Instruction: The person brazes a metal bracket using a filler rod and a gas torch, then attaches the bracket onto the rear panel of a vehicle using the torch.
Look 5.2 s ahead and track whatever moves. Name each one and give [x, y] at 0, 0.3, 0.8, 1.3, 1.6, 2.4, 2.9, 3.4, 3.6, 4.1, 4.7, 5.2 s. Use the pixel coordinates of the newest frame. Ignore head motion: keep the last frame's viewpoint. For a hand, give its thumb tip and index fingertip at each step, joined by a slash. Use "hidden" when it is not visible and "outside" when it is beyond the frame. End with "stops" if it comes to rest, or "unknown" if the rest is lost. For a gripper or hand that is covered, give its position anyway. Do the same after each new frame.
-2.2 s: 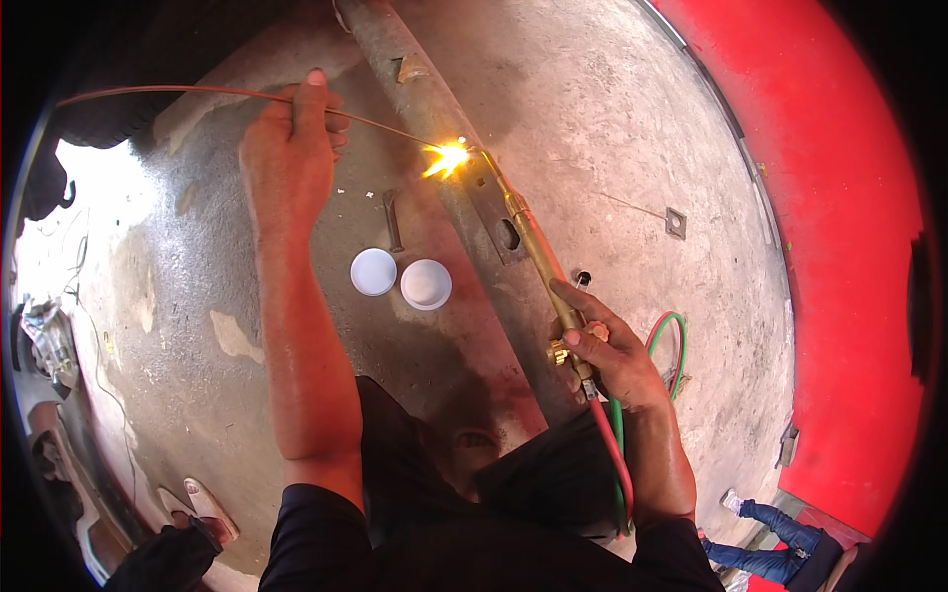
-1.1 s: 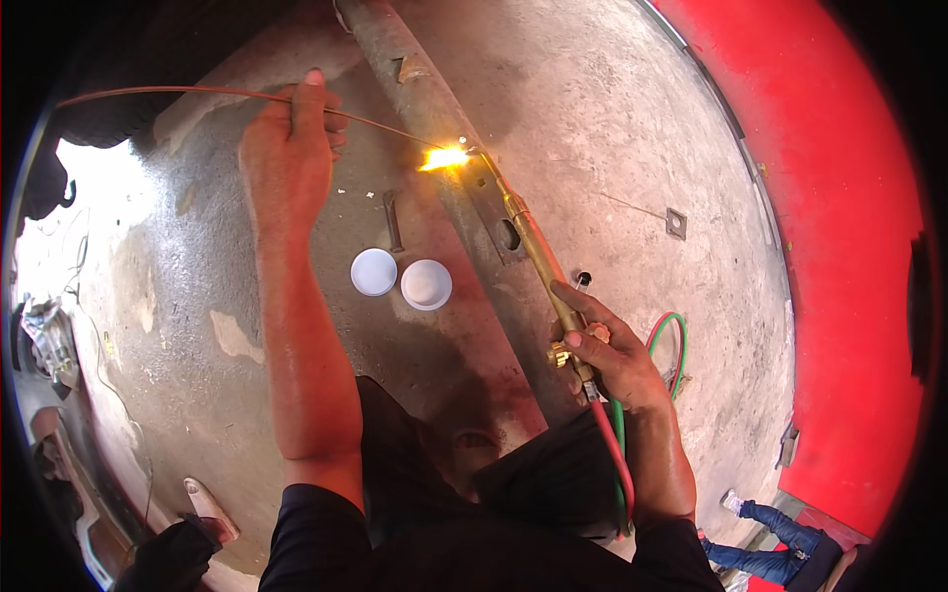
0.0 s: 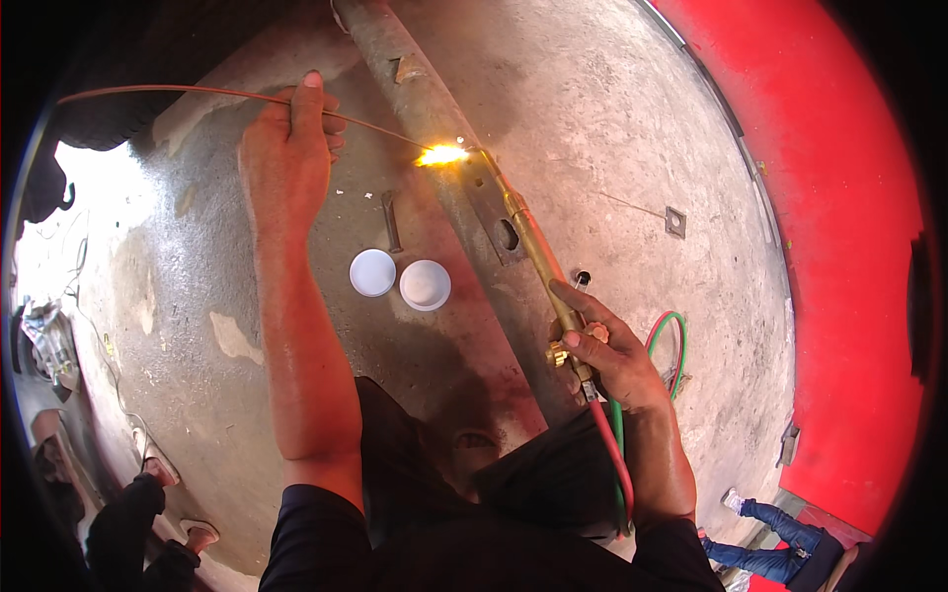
brass gas torch: [533, 249] [529, 249] [562, 234] [573, 228] [543, 249] [526, 251] [526, 250] [525, 251] [527, 251] [531, 249] [531, 251] [538, 250]
thin filler rod: [283, 101] [285, 100] [272, 106] [395, 185] [265, 114] [283, 101] [283, 100] [284, 101] [284, 100] [281, 104] [289, 103] [292, 100]
left hand: [315, 76]/[329, 108] [321, 77]/[333, 108] [311, 84]/[319, 117] [416, 204]/[402, 217] [310, 105]/[310, 140] [318, 79]/[329, 109] [314, 77]/[329, 107] [316, 77]/[329, 108] [315, 78]/[330, 109] [315, 91]/[333, 110] [324, 91]/[342, 110] [328, 86]/[347, 109]
right hand: [564, 335]/[556, 289] [565, 339]/[554, 294] [604, 327]/[584, 273] [625, 321]/[596, 268] [585, 331]/[569, 283] [556, 339]/[549, 293] [558, 338]/[550, 294] [560, 341]/[548, 297] [559, 342]/[549, 296] [562, 342]/[552, 299] [564, 342]/[554, 296] [567, 340]/[560, 291]

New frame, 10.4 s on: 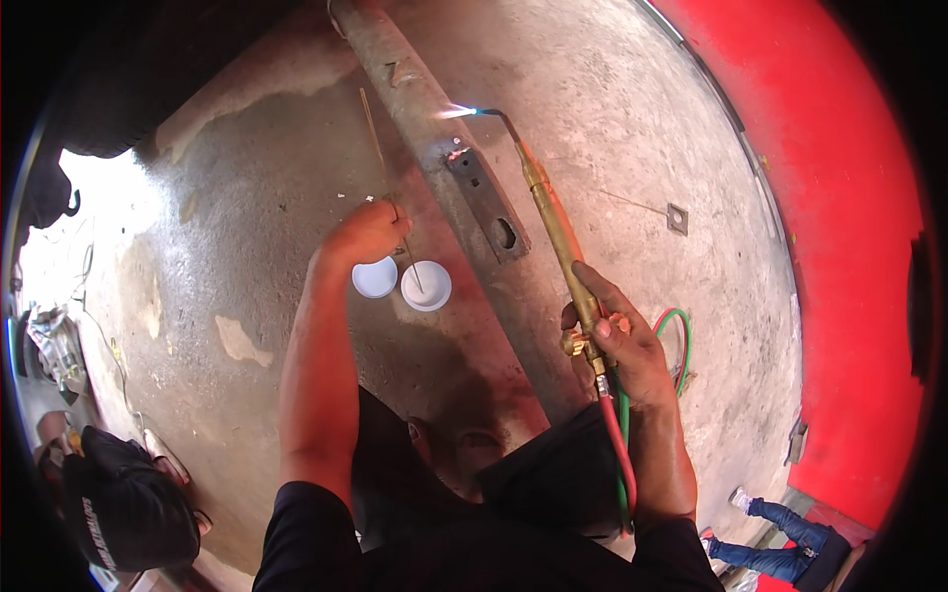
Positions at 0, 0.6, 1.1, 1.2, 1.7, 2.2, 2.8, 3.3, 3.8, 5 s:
brass gas torch: [557, 234] [523, 243] stops
thin filler rod: [391, 195] [272, 112] [292, 107] [278, 109] [287, 106] [291, 105] [291, 105] [292, 105] [294, 104] hidden
left hand: [405, 222]/[398, 232] [300, 97]/[317, 115] [320, 95]/[338, 112] [307, 94]/[327, 112] [318, 91]/[333, 110] stops
right hand: [600, 323]/[578, 270] [560, 329]/[550, 282] [558, 333]/[551, 287] stops

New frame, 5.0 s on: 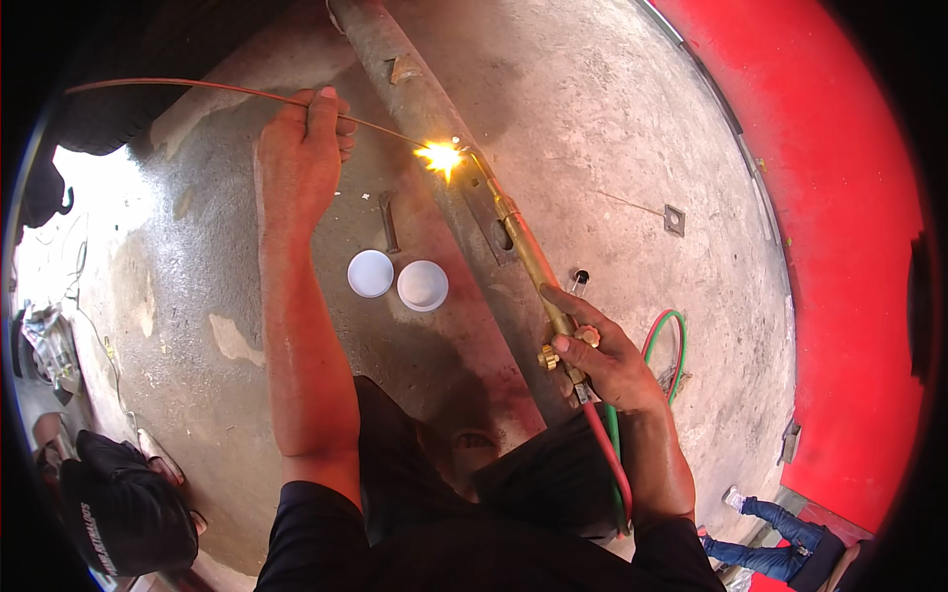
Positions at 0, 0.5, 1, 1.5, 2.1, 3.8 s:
brass gas torch: [523, 250] [525, 249] [521, 250] [521, 250] [537, 244] [587, 229]
right hand: [554, 340]/[547, 295] [556, 339]/[549, 292] [555, 341]/[546, 295] [555, 344]/[546, 295] [575, 337]/[562, 286] [616, 312]/[602, 262]

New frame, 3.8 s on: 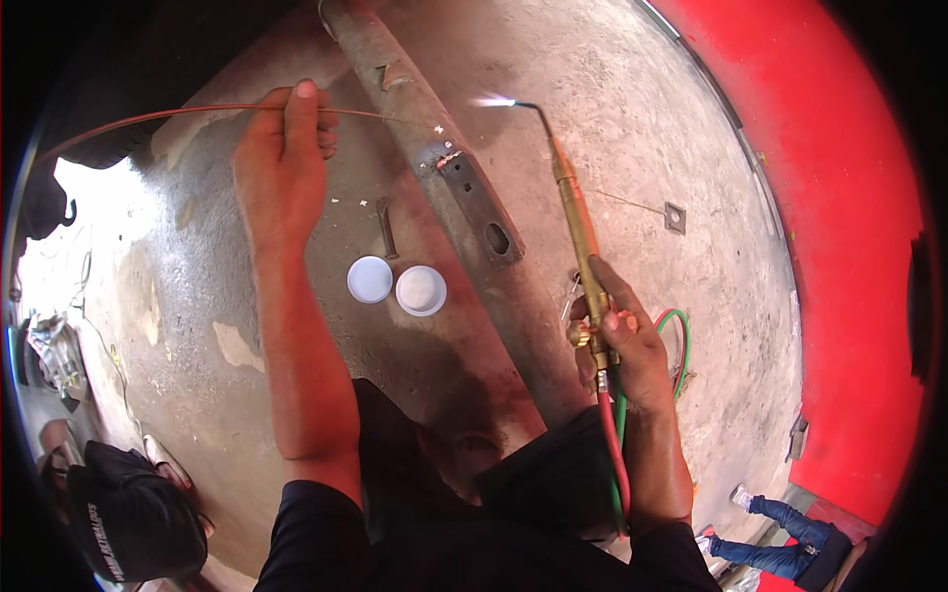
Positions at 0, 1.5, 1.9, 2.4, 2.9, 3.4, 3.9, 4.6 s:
brass gas torch: [578, 231] [518, 252] [518, 251] [517, 252] [516, 252] [517, 255] [604, 217] [630, 210]
thin filler rod: [274, 107] [276, 109] [273, 109] [272, 111] [271, 111] [267, 111] [259, 111] [337, 235]
left hand: [305, 86]/[323, 101] [309, 92]/[327, 111] [307, 90]/[325, 112] [306, 92]/[323, 113] [305, 91]/[322, 113] [300, 92]/[319, 112] [295, 92]/[308, 112] [328, 239]/[339, 210]
right hand: [608, 315]/[595, 264] [553, 346]/[543, 300] [553, 345]/[543, 300] [551, 342]/[543, 294] [550, 344]/[542, 298] [560, 338]/[547, 294] [655, 306]/[622, 253] [617, 288]/[622, 234]

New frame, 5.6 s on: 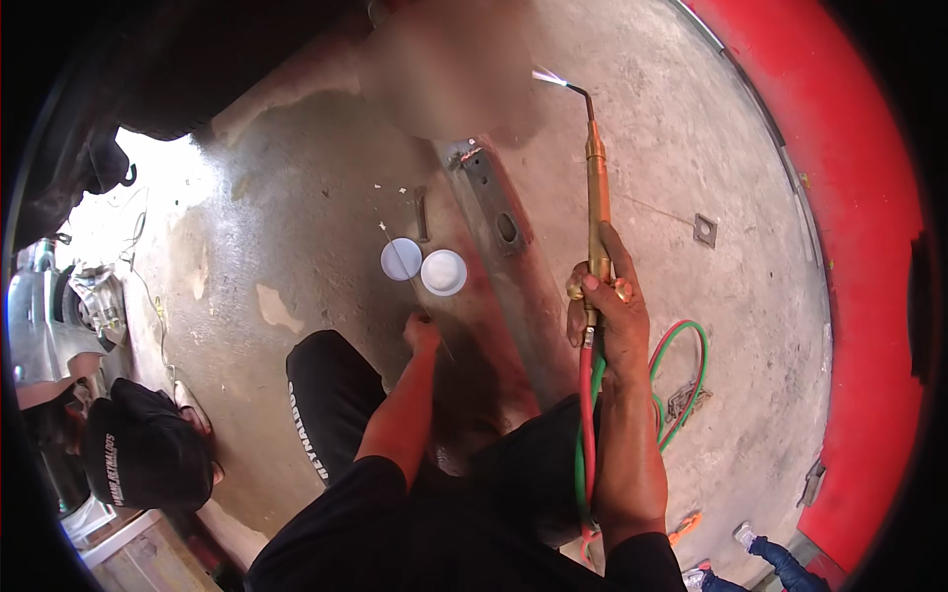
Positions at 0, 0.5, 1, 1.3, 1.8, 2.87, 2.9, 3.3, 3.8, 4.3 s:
thin filler rod: [419, 300] [439, 309] stops
metal bracket with holes: [495, 201] [495, 201] [490, 197] [423, 185] [397, 246] [404, 288] [407, 288] [419, 281] [422, 278] [373, 290]
left hand: [434, 318]/[426, 314] [444, 298]/[430, 290] [527, 251]/[518, 218] [404, 195]/[400, 181] [391, 289]/[393, 272] [383, 293]/[390, 296] [387, 292]/[392, 295] [408, 282]/[407, 291] [426, 275]/[409, 282] [333, 317]/[340, 304]

